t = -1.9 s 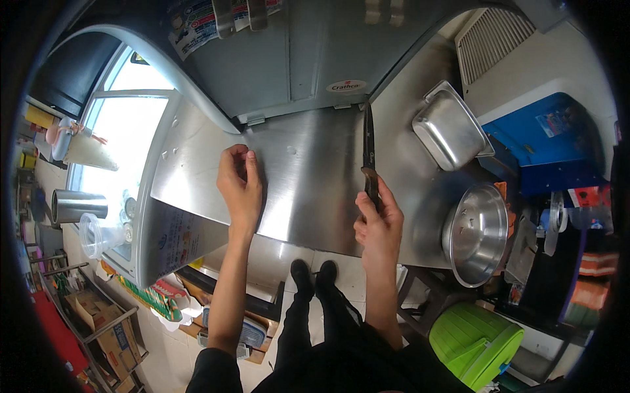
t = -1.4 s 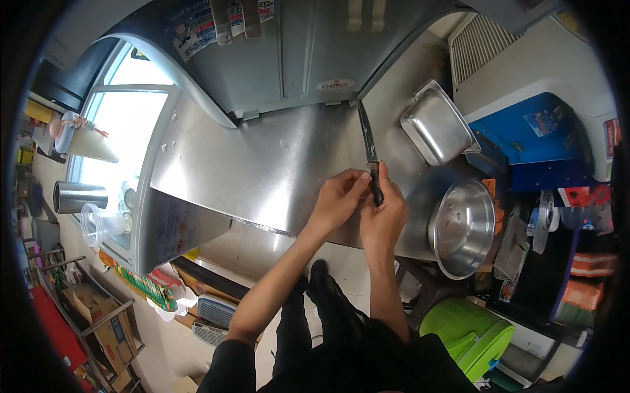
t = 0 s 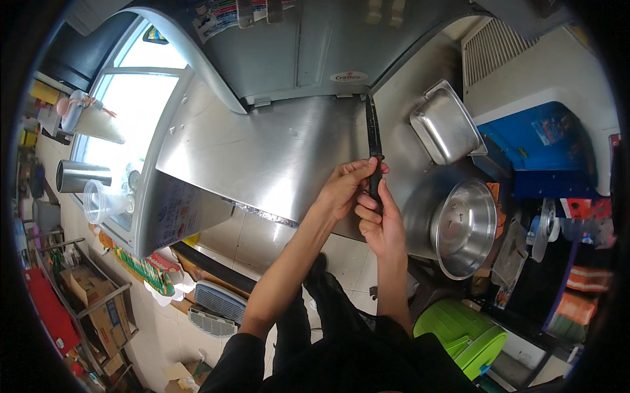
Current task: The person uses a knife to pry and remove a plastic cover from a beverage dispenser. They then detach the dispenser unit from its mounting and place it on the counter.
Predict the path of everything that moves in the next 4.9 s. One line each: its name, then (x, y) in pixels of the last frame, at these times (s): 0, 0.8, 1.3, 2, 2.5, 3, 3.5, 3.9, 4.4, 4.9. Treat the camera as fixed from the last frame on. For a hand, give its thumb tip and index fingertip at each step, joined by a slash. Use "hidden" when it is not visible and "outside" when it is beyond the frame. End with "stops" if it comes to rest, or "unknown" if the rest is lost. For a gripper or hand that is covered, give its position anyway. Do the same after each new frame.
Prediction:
black knife with dark handle: (375, 150) (389, 147) (383, 147) (384, 145) (388, 146) (382, 147) stops
left hand: (375, 162)/(384, 175) (387, 156)/(405, 164) (382, 146)/(391, 159) (381, 155)/(398, 163) (384, 156)/(401, 163) (377, 155)/(398, 168) (381, 151)/(399, 164) (384, 150)/(398, 164) (387, 150)/(397, 169) (379, 154)/(397, 169)
right hand: (382, 179)/(371, 185) (390, 174)/(392, 171) (404, 165)/(386, 172) (380, 173)/(392, 172) (406, 176)/(384, 184) (385, 177)/(392, 169) (382, 173)/(396, 162) (388, 171)/(393, 165) (398, 173)/(383, 175) (378, 178)/(392, 171)

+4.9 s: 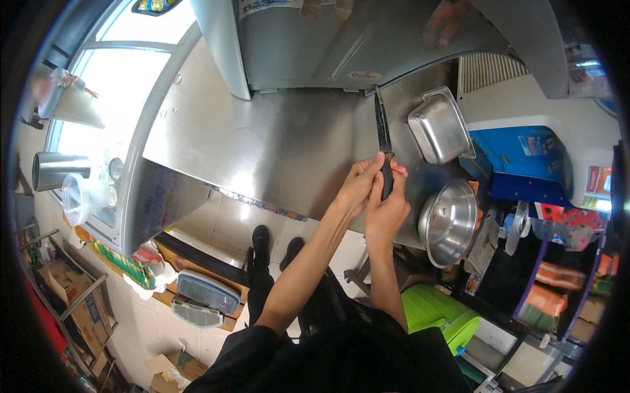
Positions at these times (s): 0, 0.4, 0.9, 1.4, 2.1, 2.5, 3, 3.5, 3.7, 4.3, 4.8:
left hand: (380, 151)/(396, 166) (387, 150)/(402, 162) (395, 154)/(391, 173) (399, 151)/(400, 165) (376, 148)/(392, 160) (381, 148)/(397, 158) (388, 155)/(397, 170) (398, 156)/(403, 169) (390, 155)/(401, 167) stops
right hand: (380, 174)/(391, 167) (405, 170)/(383, 177) (395, 172)/(385, 176) (404, 170)/(394, 179) (377, 173)/(379, 171) (404, 173)/(388, 177) (382, 173)/(389, 176) (406, 174)/(396, 181) (397, 174)/(380, 178) (397, 173)/(386, 169) (396, 170)/(385, 172)

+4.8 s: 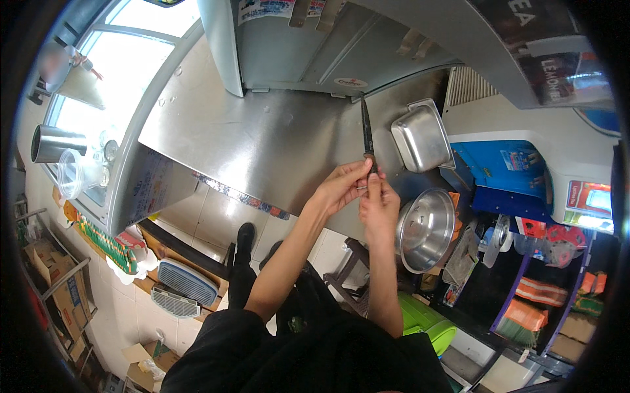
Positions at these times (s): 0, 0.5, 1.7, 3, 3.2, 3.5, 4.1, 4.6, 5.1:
right hand: (374, 174)/(364, 176) (374, 181)/(359, 179) (371, 171)/(370, 172) (375, 182)/(361, 179) (375, 179)/(357, 177) (389, 178)/(368, 181) (390, 175)/(374, 185) (384, 180)/(364, 182) (371, 171)/(359, 181)

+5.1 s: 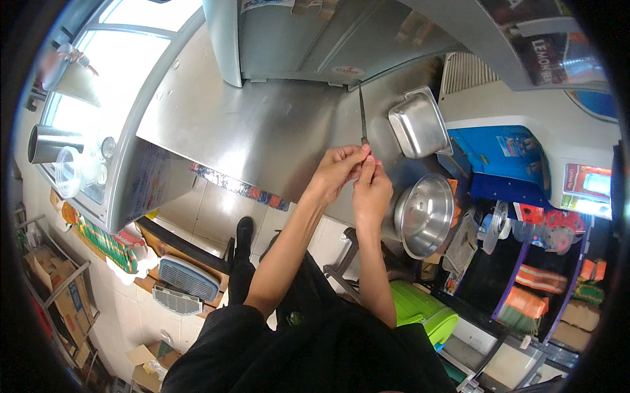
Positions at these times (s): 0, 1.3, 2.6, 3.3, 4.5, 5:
left hand: (366, 149)/(371, 159) (371, 148)/(382, 157) (360, 143)/(371, 150) (352, 146)/(365, 161) (370, 146)/(382, 157) (359, 135)/(366, 149)
right hand: (370, 156)/(359, 168) (389, 164)/(375, 169) (380, 173)/(363, 168) (359, 167)/(355, 163) (378, 168)/(363, 174) (346, 165)/(359, 157)

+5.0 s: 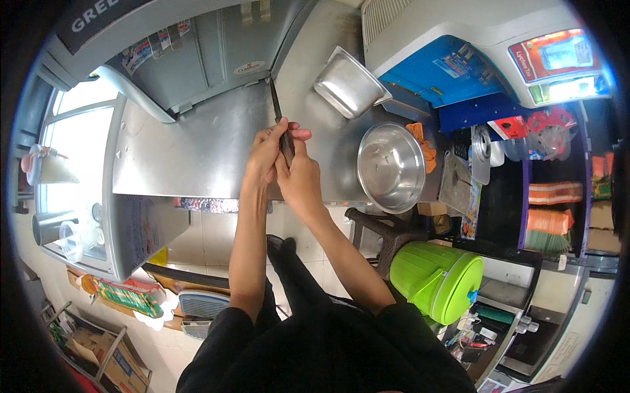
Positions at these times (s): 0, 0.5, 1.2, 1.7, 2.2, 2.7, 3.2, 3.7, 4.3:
black knife with dark handle: (280, 121) (283, 118) (291, 119) (290, 116) (318, 164) (333, 172) (337, 186) (327, 192) (309, 185)
left hand: (284, 118)/(299, 127) (284, 126)/(299, 131) (289, 128)/(308, 130) (273, 119)/(285, 121) (266, 75)/(268, 78) (259, 73)/(263, 75) (253, 71)/(252, 77) (252, 69)/(252, 74) (260, 73)/(259, 74)
right hand: (278, 149)/(291, 137) (284, 140)/(285, 144) (307, 133)/(296, 156) (299, 145)/(310, 152) (326, 191)/(328, 197) (341, 198)/(340, 203) (346, 213)/(343, 219) (338, 222)/(336, 227) (322, 215)/(322, 224)

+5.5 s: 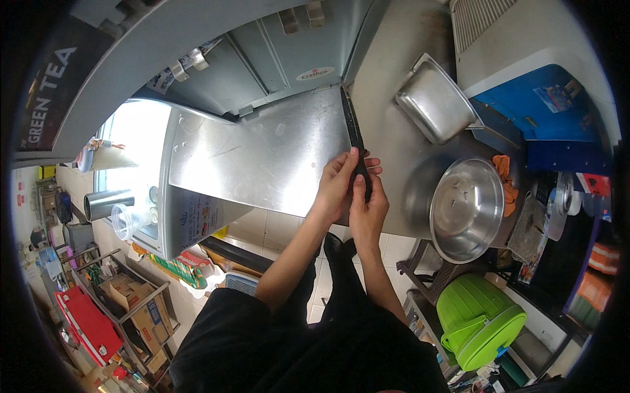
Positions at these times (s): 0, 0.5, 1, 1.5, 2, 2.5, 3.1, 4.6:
black knife with dark handle: (356, 142) (358, 144) (359, 143) (350, 141) (342, 149) (348, 150) (354, 143) (352, 148)
rectangular steel pan: (438, 100) (438, 100) (438, 100) (438, 100) (417, 97) (443, 97) stops
left hand: (352, 147)/(368, 153) (357, 153)/(369, 156) (356, 150)/(370, 157) (348, 148)/(366, 160) (337, 152)/(350, 165) (346, 153)/(364, 159) (359, 156)/(370, 168) (352, 153)/(366, 159)
right hand: (359, 178)/(363, 167) (359, 179)/(364, 169) (377, 175)/(364, 168) (354, 172)/(364, 163) (417, 108)/(434, 103) (409, 138)/(421, 134) (351, 183)/(364, 177) (359, 178)/(343, 175)

